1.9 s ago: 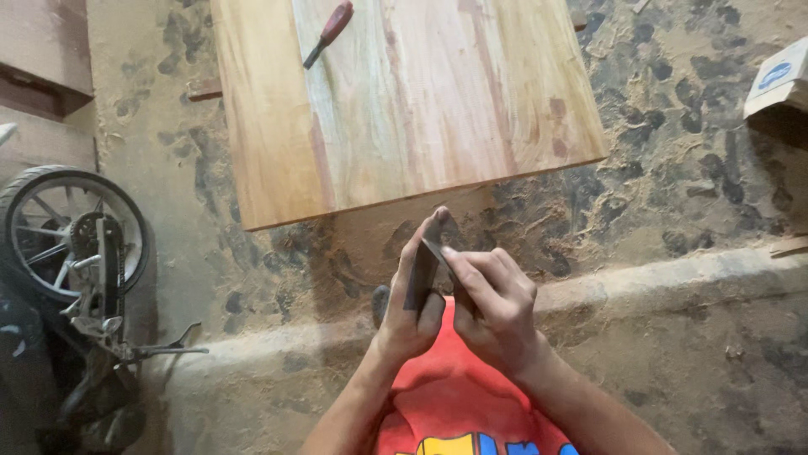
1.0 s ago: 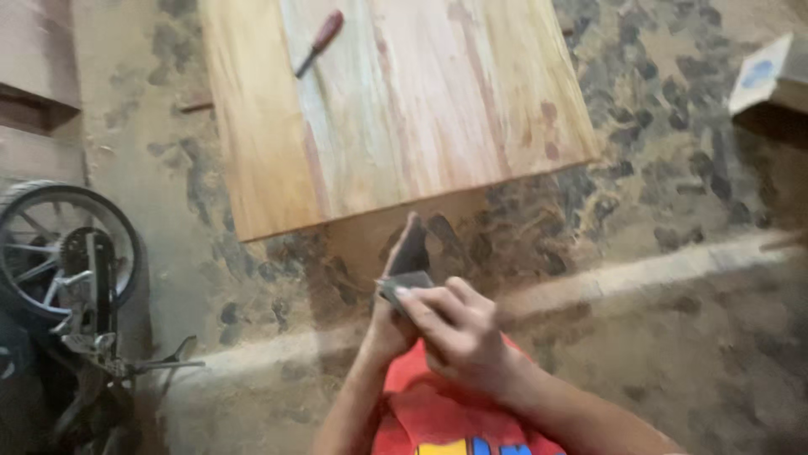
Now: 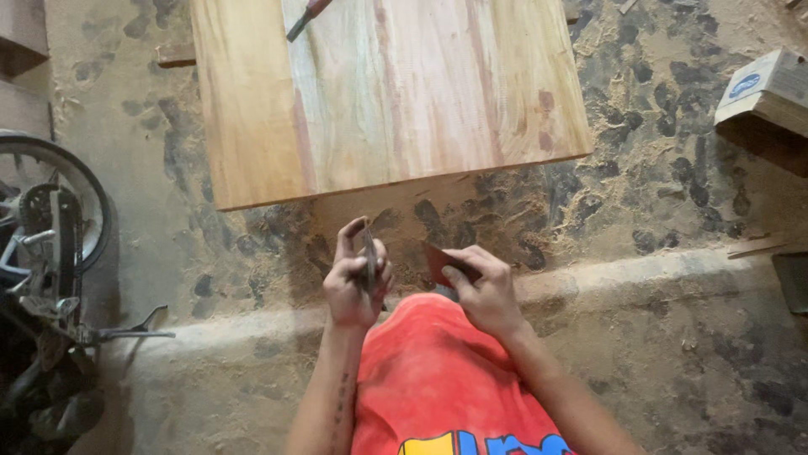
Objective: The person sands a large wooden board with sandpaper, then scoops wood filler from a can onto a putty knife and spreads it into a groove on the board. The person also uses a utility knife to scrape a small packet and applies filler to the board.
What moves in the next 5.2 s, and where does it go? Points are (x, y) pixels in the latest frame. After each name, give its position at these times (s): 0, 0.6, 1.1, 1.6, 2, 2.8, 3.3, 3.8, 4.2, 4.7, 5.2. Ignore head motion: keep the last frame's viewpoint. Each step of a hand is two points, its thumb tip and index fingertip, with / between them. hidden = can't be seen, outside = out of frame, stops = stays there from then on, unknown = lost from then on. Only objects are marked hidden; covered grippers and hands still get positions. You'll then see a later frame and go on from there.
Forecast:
larger metal scraper blade: (370, 259) (362, 260) (361, 270) (382, 280) (390, 243) (348, 271) (351, 278) (363, 259) (386, 288) (391, 284) (387, 273)
smaller metal scraper blade: (446, 265) (467, 251) (433, 268) (393, 267) (380, 271) (448, 250) (414, 258) (355, 298) (448, 193) (430, 256) (464, 319)
left hand: (359, 260)/(365, 225) (294, 242)/(373, 214) (376, 300)/(367, 230) (393, 282)/(397, 215) (401, 278)/(398, 208) (339, 278)/(327, 241) (363, 310)/(374, 247) (381, 293)/(370, 224) (405, 304)/(401, 268) (431, 312)/(396, 259) (422, 314)/(383, 250)
right hand: (448, 270)/(445, 255) (467, 254)/(468, 236) (437, 269)/(428, 251) (416, 287)/(399, 267) (404, 282)/(384, 259) (447, 250)/(452, 235) (416, 264)/(407, 245) (384, 289)/(356, 275) (458, 188)/(462, 175) (432, 244)/(428, 233) (450, 293)/(444, 273)

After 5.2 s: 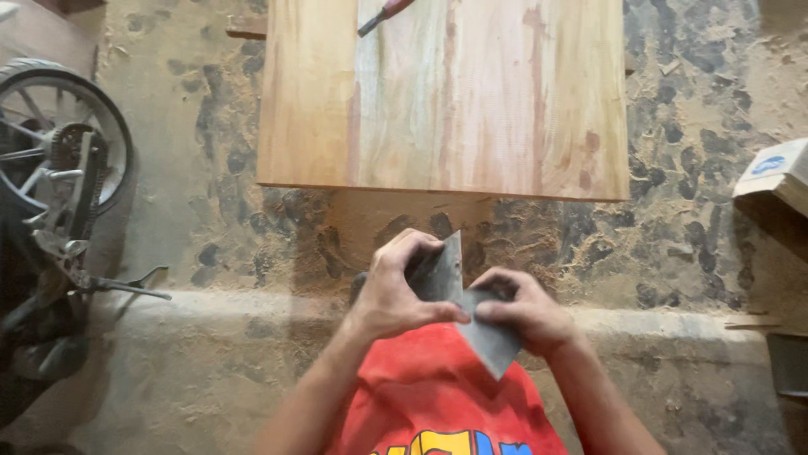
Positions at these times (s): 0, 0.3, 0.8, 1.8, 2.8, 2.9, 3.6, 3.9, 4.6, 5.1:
larger metal scraper blade: (438, 272) (425, 301) (316, 272) (98, 136) outside outside outside outside outside outside
smaller metal scraper blade: (492, 331) (513, 295) (360, 294) (67, 94) outside outside outside outside outside outside
left hand: (467, 316)/(436, 249) (422, 352)/(421, 271) (318, 317)/(298, 252) (117, 146)/(85, 136) outside outside outside outside outside outside
right hand: (484, 304)/(479, 283) (516, 281)/(514, 245) (382, 292)/(378, 250) (131, 122)/(115, 111) outside outside outside outside outside outside

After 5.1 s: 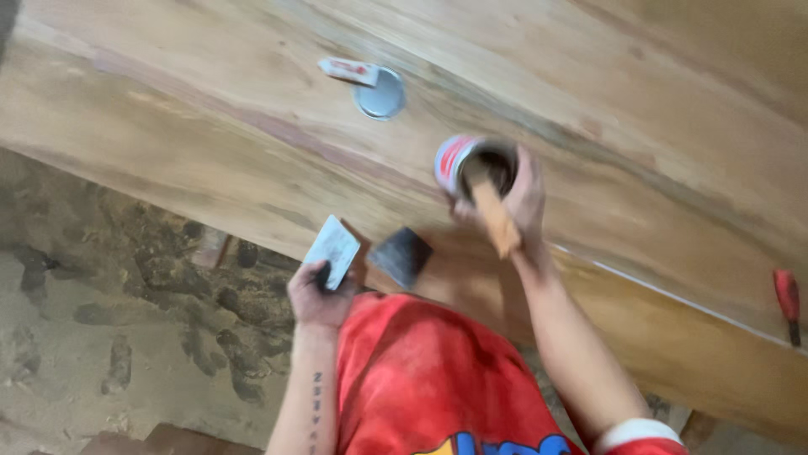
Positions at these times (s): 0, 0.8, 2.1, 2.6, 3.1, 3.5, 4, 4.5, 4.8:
larger metal scraper blade: (332, 252) (469, 227) (462, 214) (506, 201) (515, 230) (476, 181) (485, 201) (540, 214) (529, 208)
open can of wood filler: (477, 171) (486, 279) (482, 273) (488, 267) (485, 275) (488, 277) (504, 273) (523, 279) (517, 275)
wooden stirring stick: (494, 215) (562, 327) (537, 311) (550, 304) (539, 304) (536, 304) (542, 304) (570, 306) (585, 309)
left hand: (320, 259)/(331, 238) (464, 231)/(470, 233) (453, 223)/(462, 225) (500, 209)/(492, 219) (514, 230)/(495, 239) (472, 194)/(462, 198) (480, 220)/(481, 228) (529, 225)/(509, 236) (518, 220)/(514, 228)
right hand: (456, 202)/(516, 144) (532, 326)/(541, 321) (520, 311)/(508, 300) (536, 310)/(525, 295) (522, 307)/(513, 298) (522, 313)/(510, 302) (521, 299)/(512, 288) (546, 295)/(542, 289) (556, 298)/(547, 281)

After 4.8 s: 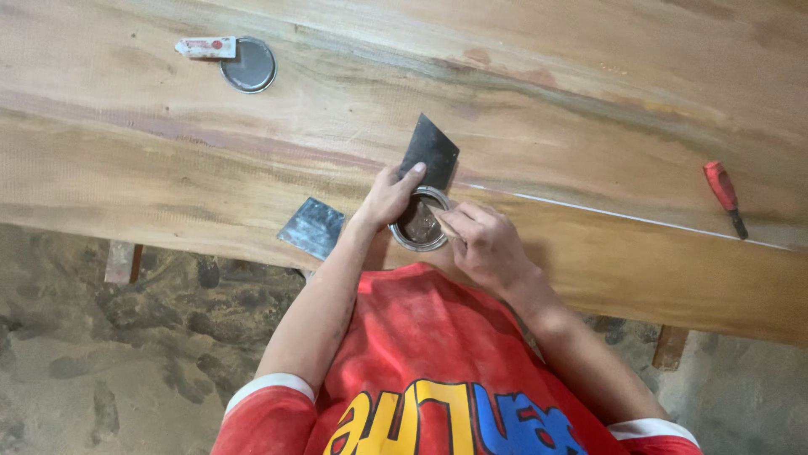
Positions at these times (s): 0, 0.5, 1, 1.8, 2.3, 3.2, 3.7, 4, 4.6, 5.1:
larger metal scraper blade: (431, 152) (456, 149) (507, 186) (506, 213) (479, 189) (440, 160) (354, 161) (337, 190) (349, 202) (372, 209)
open can of wood filler: (420, 219) (436, 219) (468, 234) (479, 246) (485, 248) (457, 226) (422, 233) stops
wooden stirring stick: (444, 221) (455, 229) (489, 243) (489, 264) (469, 256) (469, 254) (484, 253) (479, 250) (481, 247) (493, 251)
left hand: (420, 166)/(424, 177) (448, 165)/(446, 179) (497, 195)/(480, 200) (495, 224)/(474, 228) (466, 202)/(458, 212) (429, 175)/(436, 190) (352, 180)/(357, 180) (329, 201)/(335, 181) (316, 203)/(320, 194) (350, 194)/(365, 182)
right hand: (448, 228)/(435, 212) (458, 234)/(457, 227) (486, 247)/(483, 238) (493, 273)/(484, 259) (469, 262)/(467, 258) (503, 274)/(497, 271) (522, 281)/(542, 273) (503, 271)/(539, 235) (500, 275)/(513, 249) (516, 280)/(520, 260)

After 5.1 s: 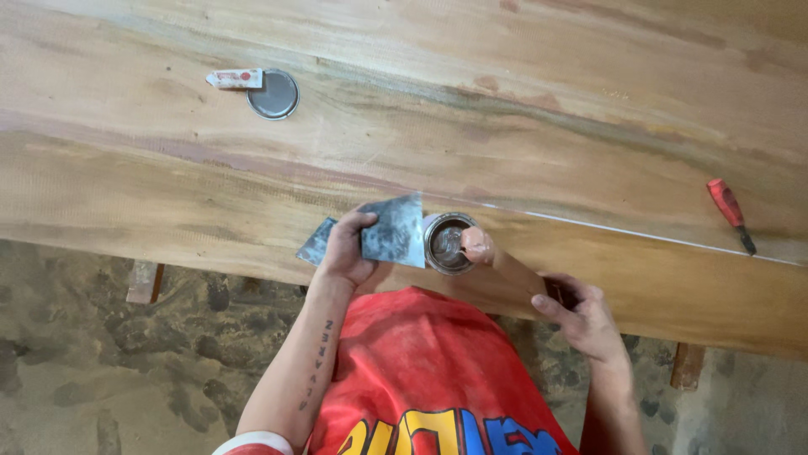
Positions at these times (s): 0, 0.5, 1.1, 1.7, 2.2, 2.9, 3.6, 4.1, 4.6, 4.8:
larger metal scraper blade: (393, 230) (439, 211) (434, 209) (433, 212) (438, 216) (432, 214) (435, 206) (440, 208) (447, 218) (440, 214)
wooden stirring stick: (511, 270) (514, 231) (505, 224) (516, 248) (534, 257) (521, 253) (521, 242) (544, 231) (517, 266) (519, 269)
left hand: (372, 216)/(386, 203) (415, 194)/(441, 178) (406, 191)/(434, 174) (411, 195)/(438, 182) (416, 197)/(441, 189) (412, 194)/(436, 185) (417, 187)/(434, 177) (422, 186)/(445, 174) (425, 194)/(447, 187) (422, 192)/(443, 184)
right hand: (536, 299)/(538, 279) (542, 246)/(560, 236) (542, 242)/(541, 235) (561, 279)/(559, 273) (599, 288)/(601, 289) (583, 283)/(573, 271) (580, 275)/(572, 263) (570, 311)/(584, 241) (539, 322)/(542, 271) (550, 333)/(553, 292)

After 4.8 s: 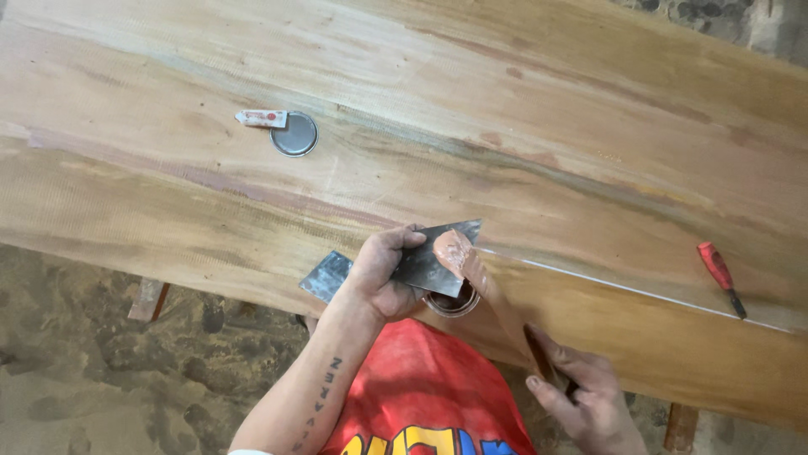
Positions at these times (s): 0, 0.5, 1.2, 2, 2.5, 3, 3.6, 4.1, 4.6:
larger metal scraper blade: (436, 258) (450, 265) (443, 250) (429, 258) (436, 260) (432, 257) (404, 244) (264, 275) (195, 323)
wooden stirring stick: (508, 316) (509, 320) (501, 293) (501, 306) (498, 304) (506, 308) (507, 313) (482, 301) (488, 309)
left hand: (420, 236)/(440, 230) (431, 240)/(446, 233) (423, 231)/(437, 221) (417, 238)/(433, 231) (423, 241)/(446, 235) (421, 240)/(447, 237) (389, 226)/(409, 218) (234, 275)/(242, 256) (161, 331)/(173, 308)
right hand: (535, 381)/(539, 341) (531, 382)/(535, 330) (520, 321)/(524, 296) (545, 351)/(537, 327) (529, 348)/(526, 320) (554, 356)/(546, 330) (539, 359)/(533, 327) (479, 299)/(488, 268) (266, 139)/(265, 107)

